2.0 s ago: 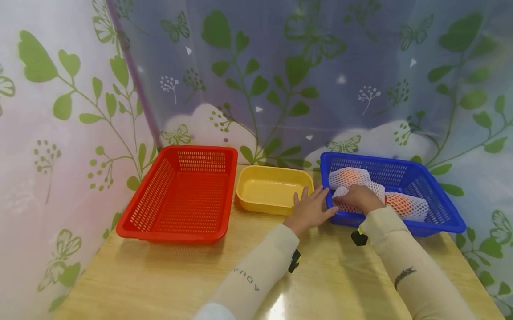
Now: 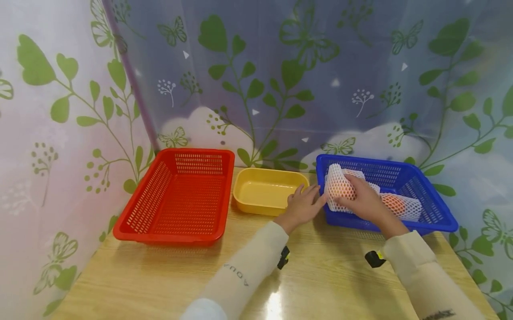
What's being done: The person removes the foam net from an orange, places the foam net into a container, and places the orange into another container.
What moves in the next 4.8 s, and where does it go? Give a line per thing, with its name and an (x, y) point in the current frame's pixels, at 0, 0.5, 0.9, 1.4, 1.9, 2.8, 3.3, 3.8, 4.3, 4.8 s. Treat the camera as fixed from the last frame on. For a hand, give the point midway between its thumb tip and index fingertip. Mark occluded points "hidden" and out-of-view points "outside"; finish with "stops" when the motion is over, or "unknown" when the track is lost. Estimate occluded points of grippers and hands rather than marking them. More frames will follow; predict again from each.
orange: (341, 192) (325, 188) (308, 196) (295, 224) (285, 251) (279, 262) (279, 262) (277, 264) stops
white foam net: (339, 188) (325, 184) (308, 192) (296, 221) (285, 252) (279, 264) stops
left hand: (320, 188) (312, 182) (297, 191) (287, 218) (279, 243) (276, 254) (275, 251) (274, 253) (274, 247) (275, 248)
right hand: (336, 184) (327, 181) (315, 189) (297, 221) (285, 248) (278, 258) (279, 252) (278, 251) (279, 249) (280, 245)

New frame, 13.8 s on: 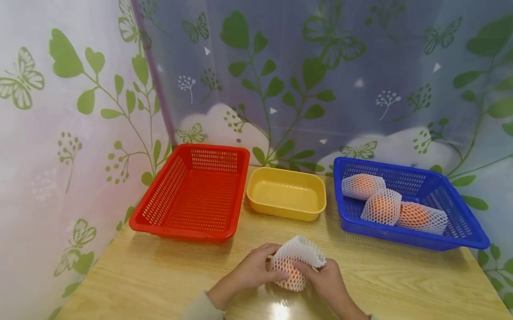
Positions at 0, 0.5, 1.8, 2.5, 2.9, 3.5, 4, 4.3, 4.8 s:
white foam net: (296, 261) (294, 262) (295, 256) (295, 254) (295, 251) (297, 247) (298, 245) stops
left hand: (288, 257) (288, 260) (284, 250) (289, 256) (287, 256) (283, 251) (283, 247) (289, 253) (291, 251)

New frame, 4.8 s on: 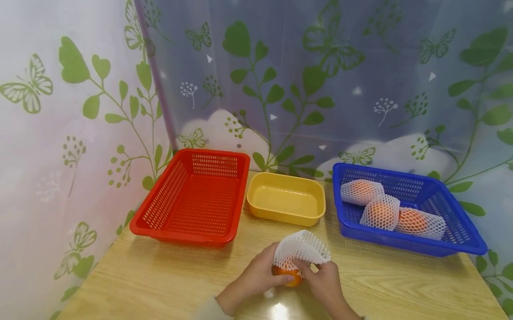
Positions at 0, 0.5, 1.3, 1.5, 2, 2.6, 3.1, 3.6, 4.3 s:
white foam net: (301, 249) (313, 231) (310, 192) (308, 188) (302, 183) (299, 195) (298, 198) (298, 199) (304, 200)
left hand: (291, 255) (289, 259) (287, 260) (288, 261) (288, 261) (288, 261) (288, 261) (288, 261) (286, 265)
right hand: (295, 251) (307, 230) (309, 195) (309, 191) (307, 184) (305, 188) (304, 190) (297, 188) (271, 185)

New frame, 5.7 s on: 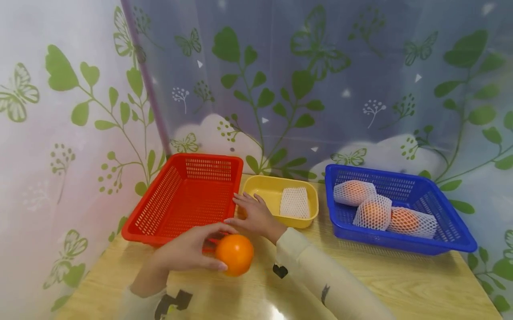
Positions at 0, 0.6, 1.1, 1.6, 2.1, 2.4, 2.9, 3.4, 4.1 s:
orange: (235, 254) (207, 187) (194, 171) (197, 181) (196, 187) (197, 187) (196, 187) (196, 187) hidden
left hand: (234, 245) (208, 181) (200, 168) (205, 178) (203, 184) (205, 183) (204, 184) (208, 174) (229, 163)

